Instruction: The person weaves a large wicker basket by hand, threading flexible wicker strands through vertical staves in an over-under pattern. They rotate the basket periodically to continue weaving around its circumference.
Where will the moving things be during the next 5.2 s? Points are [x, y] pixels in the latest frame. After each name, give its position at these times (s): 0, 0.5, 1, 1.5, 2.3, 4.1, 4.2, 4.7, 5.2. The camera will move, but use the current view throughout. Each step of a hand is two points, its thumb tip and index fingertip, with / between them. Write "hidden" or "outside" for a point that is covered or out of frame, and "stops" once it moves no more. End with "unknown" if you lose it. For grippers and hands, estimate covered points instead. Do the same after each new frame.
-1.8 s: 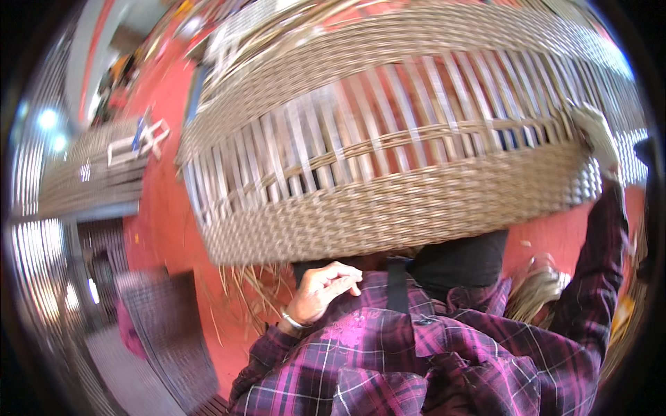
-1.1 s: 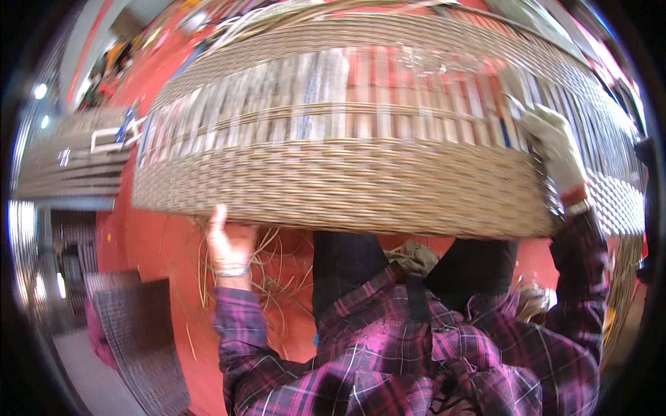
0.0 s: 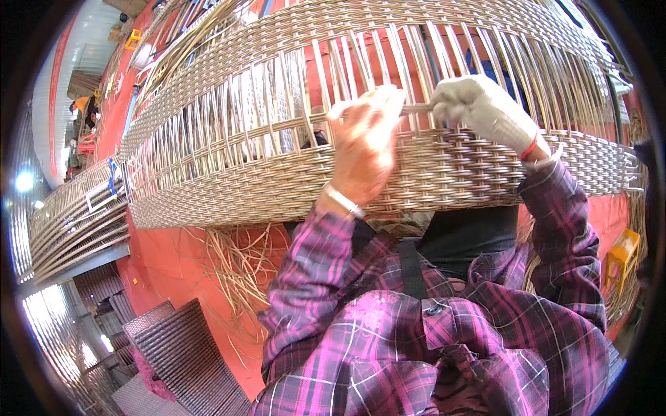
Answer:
brown wicker weaving strand: [323, 118] [315, 113] [334, 110] [333, 108] [360, 101] [344, 111] [349, 108] [365, 104] [367, 102]
left hand: [395, 123]/[397, 99] [312, 123]/[310, 121] [331, 105]/[327, 112] [396, 103]/[398, 91] [360, 100]/[354, 104] [410, 92]/[405, 89] [419, 100]/[410, 96] [438, 91]/[441, 82] [445, 99]/[438, 96]
right hand: [435, 109]/[432, 109] [378, 106]/[366, 86] [352, 119]/[351, 118] [425, 97]/[424, 106] [368, 108]/[375, 112] [429, 98]/[430, 83] [425, 103]/[427, 92] [517, 96]/[512, 99] [454, 99]/[453, 75]

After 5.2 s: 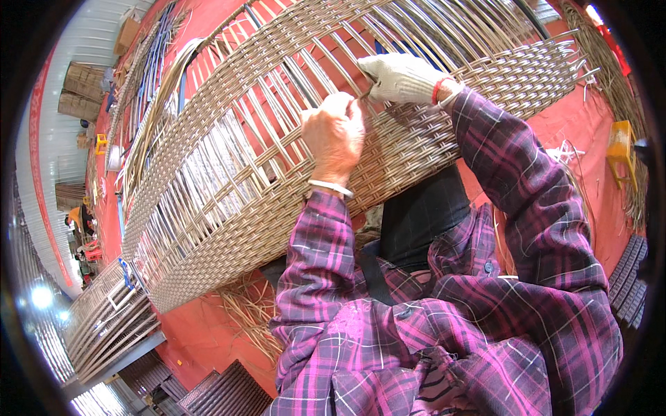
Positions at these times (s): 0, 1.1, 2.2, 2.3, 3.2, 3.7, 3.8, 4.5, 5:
large woven wicker basket frame: [291, 125] [291, 125] [291, 125] [291, 125] [321, 99] stops
brown wicker weaving strand: [291, 137] [311, 121] [337, 106] [336, 107] [271, 161] [286, 156] [296, 148] [290, 154] [305, 140]
left hand: [356, 100]/[350, 100] [374, 77]/[370, 82] [403, 58]/[400, 62] [412, 61]/[404, 64] [326, 127]/[324, 126] [355, 117]/[355, 99] [389, 101]/[391, 81] [377, 109]/[371, 115] [399, 87]/[399, 72]
right hand: [370, 94]/[362, 71] [397, 74]/[386, 55] [424, 55]/[420, 47] [430, 55]/[423, 50] [342, 125]/[353, 120] [461, 74]/[458, 74] [463, 72]/[460, 71] [391, 94]/[380, 83] [465, 62]/[460, 64]

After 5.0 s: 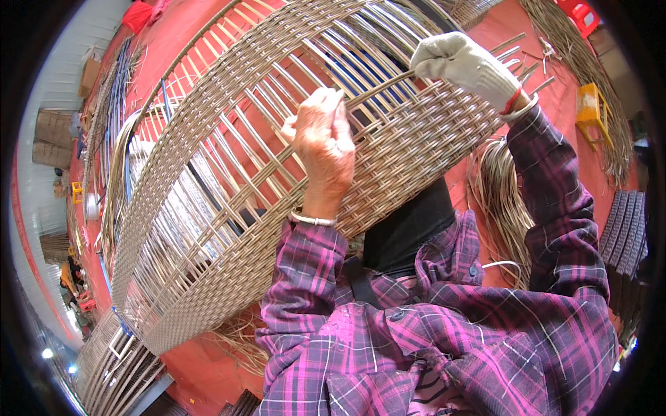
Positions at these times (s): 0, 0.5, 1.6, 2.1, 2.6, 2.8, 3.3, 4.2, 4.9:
brown wicker weaving strand: [260, 177] [265, 171] [277, 160] [277, 161] [286, 153] [285, 151] [293, 146] [302, 142] [315, 132]
left hand: [345, 105]/[343, 90] [344, 102]/[341, 107] [372, 83]/[373, 69] [370, 81]/[366, 85] [388, 73]/[387, 66] [387, 71]/[387, 64] [393, 59]/[391, 61] [420, 53]/[407, 60] [456, 48]/[455, 35]
right hand: [410, 65]/[406, 68] [371, 95]/[363, 76] [441, 52]/[438, 57] [394, 76]/[384, 53] [442, 52]/[438, 52] [475, 41]/[476, 47] [424, 51]/[419, 34] [434, 63]/[428, 60] [490, 33]/[494, 38]

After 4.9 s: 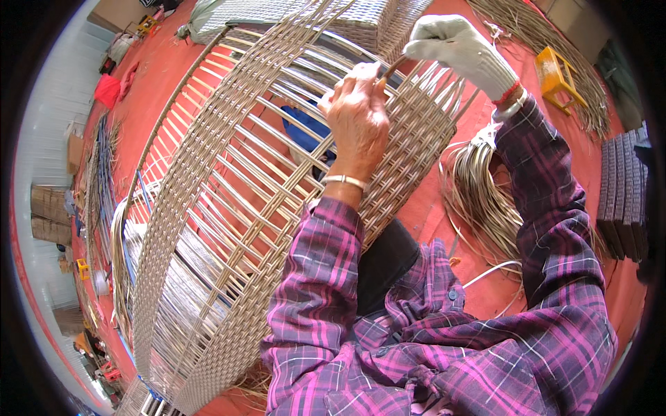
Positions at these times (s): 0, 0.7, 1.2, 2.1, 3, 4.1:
large woven wicker basket frame: [255, 187] [255, 187] [255, 187] [246, 197] [247, 183] [247, 183]
left hand: [380, 83]/[377, 69] [371, 82]/[368, 77] [383, 80]/[380, 81] [293, 243]/[287, 229] [296, 247]/[292, 234] [290, 246]/[286, 236]
right hand: [410, 53]/[417, 55] [390, 66]/[380, 60] [393, 64]/[387, 57] [406, 56]/[395, 46] [398, 42]/[394, 46] [446, 31]/[445, 28]

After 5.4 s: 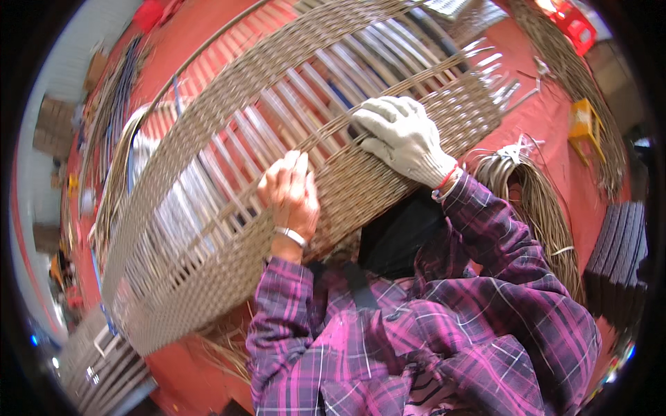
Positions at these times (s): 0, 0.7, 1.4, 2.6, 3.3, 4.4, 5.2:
large woven wicker basket frame: [265, 151] [292, 113] [287, 125] [283, 135] [256, 177] [215, 219] [205, 230]
brown wicker weaving strand: [312, 142] [312, 143] [308, 155] [325, 130] stops
left hand: [309, 177]/[304, 156] [305, 181]/[303, 170] [306, 182]/[306, 168] [356, 165]/[358, 141] [400, 155]/[395, 123] [266, 220]/[251, 213] [254, 219]/[243, 214]
right hand: [366, 144]/[361, 116] [449, 46]/[449, 51] [454, 45]/[461, 44] [427, 101]/[436, 68] [412, 112]/[413, 73] [281, 216]/[277, 190] [269, 192]/[291, 174]

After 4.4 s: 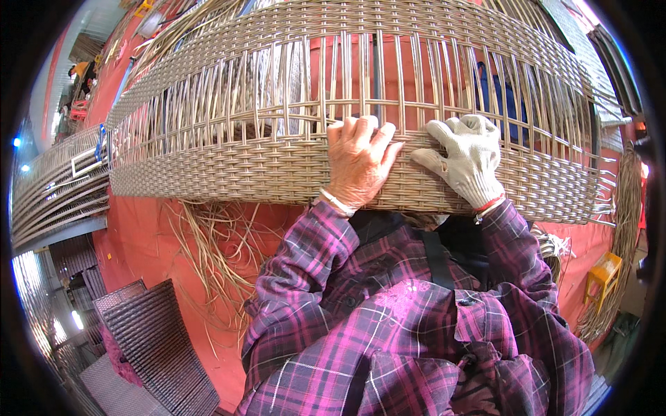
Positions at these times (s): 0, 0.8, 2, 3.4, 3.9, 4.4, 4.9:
large woven wicker basket frame: [349, 104] [326, 106] [282, 112] [357, 92] [436, 84] [434, 97] [434, 105]
brown wicker weaving strand: [349, 101] [349, 101] [295, 112] [376, 106] [416, 101] [486, 117] [488, 124]
left hand: [398, 145]/[392, 128] [394, 136]/[386, 123] [296, 145]/[286, 124] [233, 157]/[232, 146] [215, 131]/[214, 129] [214, 124]/[214, 121] [207, 117]/[208, 111]
right hand: [418, 153]/[434, 130] [432, 127]/[460, 129] [307, 169]/[294, 127] [295, 173]/[299, 150] [535, 126]/[537, 115] [612, 146]/[608, 145] [611, 122]/[608, 124]

